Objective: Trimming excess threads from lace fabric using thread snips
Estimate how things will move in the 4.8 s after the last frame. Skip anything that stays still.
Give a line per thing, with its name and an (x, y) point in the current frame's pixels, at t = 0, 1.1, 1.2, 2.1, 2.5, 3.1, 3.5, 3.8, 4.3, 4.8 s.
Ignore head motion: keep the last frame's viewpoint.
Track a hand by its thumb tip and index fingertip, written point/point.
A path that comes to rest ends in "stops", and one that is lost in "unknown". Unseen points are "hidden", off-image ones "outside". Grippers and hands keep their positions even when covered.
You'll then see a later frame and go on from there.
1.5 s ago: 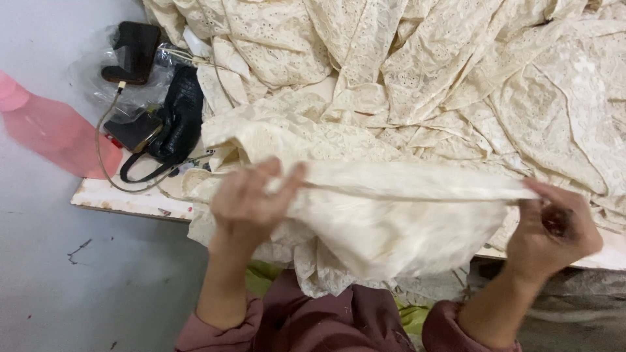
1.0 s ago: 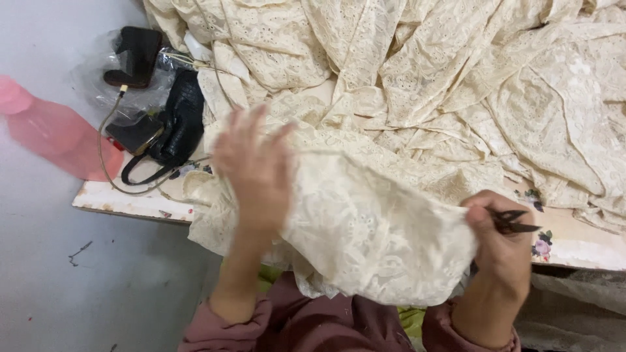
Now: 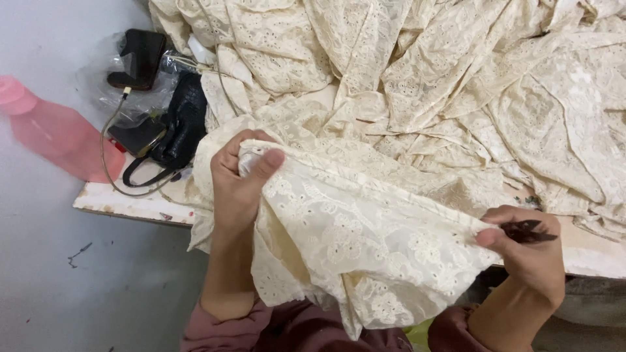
dark metal thread snips: (526, 232) (569, 237) (574, 239) (515, 237) (454, 256) (438, 237) (416, 238) (414, 238) (455, 239) (502, 233)
cream lace garment: (347, 220) (347, 221) (347, 221) (324, 207) (312, 204) (312, 202) (312, 200) (312, 201) (335, 218) (329, 225)
left hand: (278, 149)/(269, 146) (279, 168)/(253, 178) (274, 163)/(253, 176) (392, 240)/(389, 246) (408, 242)/(399, 229) (404, 245)/(375, 243) (406, 245)/(403, 246) (406, 247)/(400, 248) (357, 187)/(323, 208) (290, 167)/(276, 184)
right hand: (480, 243)/(485, 226) (535, 222)/(525, 227) (539, 226)/(529, 231) (475, 225)/(466, 224) (420, 249)/(432, 230) (434, 247)/(460, 227) (406, 244)/(419, 234) (407, 245)/(422, 237) (426, 245)/(422, 248) (477, 223)/(479, 223)

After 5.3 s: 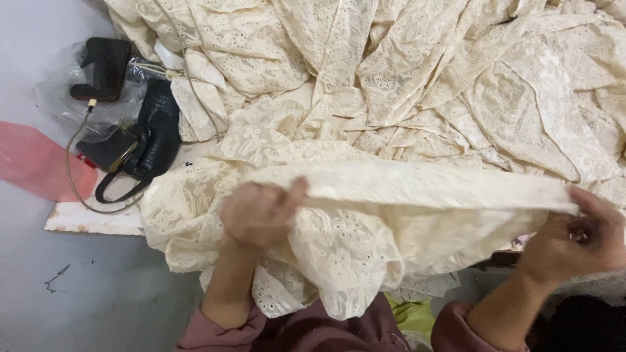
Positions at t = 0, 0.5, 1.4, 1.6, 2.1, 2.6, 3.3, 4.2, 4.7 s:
dark metal thread snips: (579, 230) (572, 240) (477, 234) (432, 257) (407, 230) (442, 223) (481, 223) (436, 240) (466, 255)
cream lace garment: (328, 220) (325, 221) (286, 205) (288, 205) (289, 204) (285, 205) (321, 219) (305, 222) (307, 217)
left hand: (298, 186)/(298, 179) (282, 159)/(264, 169) (366, 217)/(348, 210) (379, 224)/(365, 210) (380, 224)/(359, 209) (378, 225)/(361, 208) (283, 202)/(286, 198) (347, 186)/(335, 183) (285, 164)/(273, 180)
right hand: (571, 198)/(570, 198) (530, 250)/(530, 249) (434, 215)/(446, 194) (403, 229)/(403, 226) (402, 236)/(421, 226) (415, 241)/(428, 214) (486, 198)/(478, 199) (408, 250)/(406, 237) (434, 271)/(442, 255)

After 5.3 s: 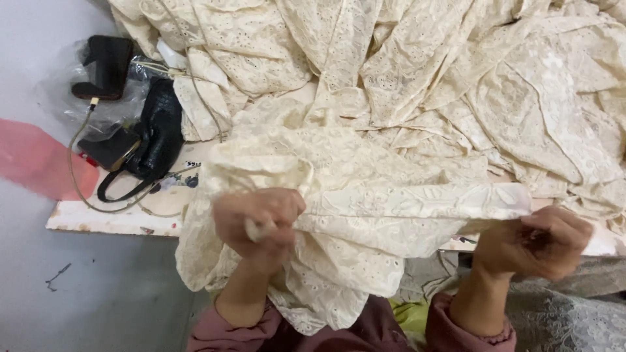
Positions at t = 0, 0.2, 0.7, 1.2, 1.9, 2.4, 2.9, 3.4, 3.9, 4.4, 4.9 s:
dark metal thread snips: (534, 238) (488, 236) (435, 226) (455, 224) (504, 221) (513, 178) (546, 212) (535, 198) (581, 200) (592, 239) (437, 237)
cream lace garment: (318, 220) (309, 232) (293, 217) (306, 227) (282, 217) (292, 197) (313, 177) (299, 190) (313, 192) (314, 185) (294, 183)
left hand: (294, 222)/(270, 226) (390, 226)/(375, 176) (371, 204)/(387, 200) (333, 169)/(311, 180) (368, 209)/(348, 208) (341, 217)/(365, 214) (420, 206)/(370, 180) (381, 223)/(379, 211) (326, 197)/(305, 225) (304, 186)/(308, 184) (330, 209)/(350, 200)
right hand: (556, 230)/(538, 216) (488, 204)/(481, 205) (421, 189)/(424, 189) (416, 231)/(419, 224) (458, 203)/(444, 215) (496, 146)/(508, 154) (482, 196)/(496, 152) (501, 186)/(493, 196) (551, 173)/(559, 195) (623, 226)/(613, 252) (429, 214)/(439, 195)

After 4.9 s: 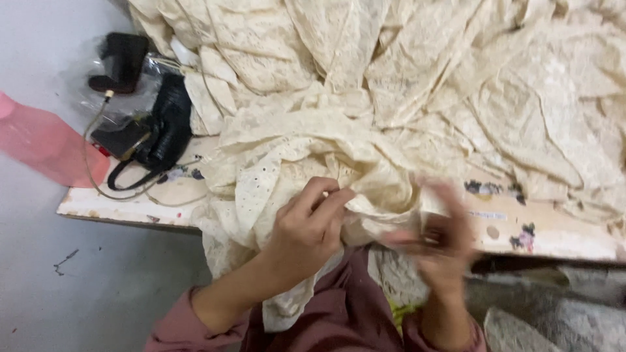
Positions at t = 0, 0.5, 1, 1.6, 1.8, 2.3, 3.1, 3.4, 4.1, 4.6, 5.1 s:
dark metal thread snips: (434, 235) (574, 226) (529, 238) (545, 246) (518, 239) (496, 220) (601, 245) (597, 243) (518, 245) (532, 221) (544, 200)
cream lace garment: (298, 176) (325, 180) (353, 204) (339, 183) (348, 200) (321, 185) (335, 173) (340, 175) (339, 175) (367, 194) (354, 195)
left hand: (331, 202)/(351, 194) (323, 235)/(322, 225) (322, 180)/(356, 154) (305, 107)/(320, 76) (376, 139)/(390, 119) (396, 200)/(404, 193) (296, 186)/(300, 193) (296, 195)/(305, 193) (291, 180)/(299, 169) (324, 241)/(322, 239) (317, 217)/(318, 225)
right hand: (428, 213)/(437, 194) (578, 189)/(565, 185) (510, 200)/(516, 195) (514, 203)/(518, 199) (486, 204)/(490, 195) (456, 191)/(467, 179) (571, 202)/(570, 210) (563, 205)/(566, 212) (475, 226)/(468, 226) (601, 224)/(593, 219) (519, 196)/(524, 173)

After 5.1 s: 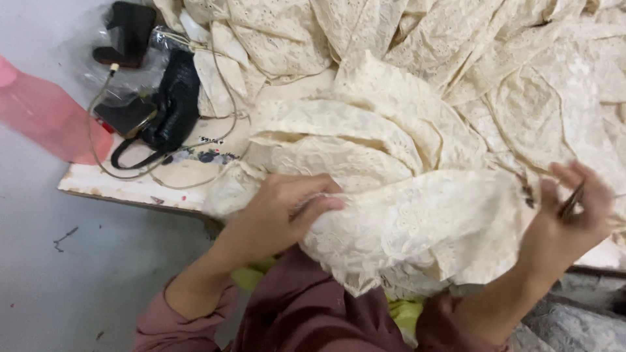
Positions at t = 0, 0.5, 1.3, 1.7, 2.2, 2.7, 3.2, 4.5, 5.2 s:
dark metal thread snips: (571, 201) (596, 236) (462, 244) (600, 288) (572, 288) (528, 271) (526, 253) (614, 230) (427, 242)
cream lace garment: (381, 186) (386, 188) (396, 169) (398, 162) (409, 138) (446, 143) (442, 143) (416, 166) (405, 197)
left hand: (342, 206)/(341, 215) (340, 196)/(342, 203) (401, 219)/(409, 205) (337, 150)/(353, 150) (475, 251)/(514, 215) (462, 215)/(453, 230) (449, 213)/(443, 222) (376, 186)/(372, 188) (377, 221)/(368, 239)
right hand: (544, 195)/(554, 172) (562, 202)/(550, 227) (424, 221)/(447, 201) (569, 232)/(567, 244) (539, 243)/(553, 248) (483, 249)/(493, 243) (509, 255)/(542, 251) (587, 206)/(576, 222) (399, 247)/(404, 225)

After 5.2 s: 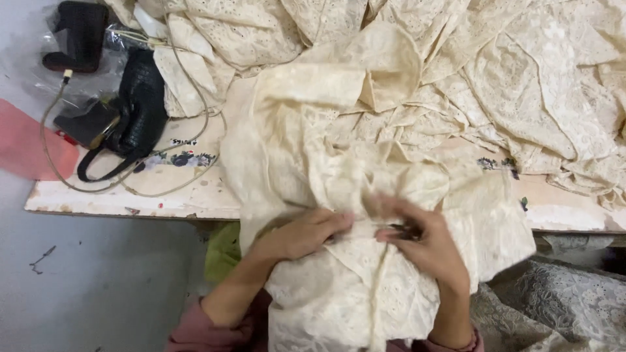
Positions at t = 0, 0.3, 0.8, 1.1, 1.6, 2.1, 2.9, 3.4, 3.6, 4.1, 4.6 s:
dark metal thread snips: (405, 231) (429, 251) (464, 267) (443, 215) (417, 115) (433, 117) (430, 205) (442, 152) (431, 184) (402, 215) (368, 251)
cream lace garment: (357, 200) (358, 218) (401, 225) (390, 264) (390, 264) (390, 264) (390, 264) (390, 264) (390, 264) (390, 264) hidden
cream lace garment: (416, 24) (416, 24) (416, 24) (416, 24) outside outside (383, 108) (392, 128) (391, 130) (392, 148) (359, 148)
left hand: (352, 215)/(347, 233) (344, 233)/(351, 220) (375, 290)/(391, 279) (413, 286)/(413, 292) (389, 88)/(370, 66) (388, 141)/(384, 142) (252, 171)/(256, 164) (323, 141)/(308, 92) (312, 139)/(308, 110) (250, 114)/(256, 100) (235, 162)/(243, 166)
right hand: (378, 239)/(381, 216) (412, 253)/(401, 226) (441, 257)/(438, 236) (424, 208)/(421, 190) (416, 100)/(413, 91) (433, 96)/(438, 81) (400, 196)/(406, 206) (428, 154)/(435, 154) (407, 181)/(414, 175) (613, 177)/(611, 168) (364, 257)/(341, 256)

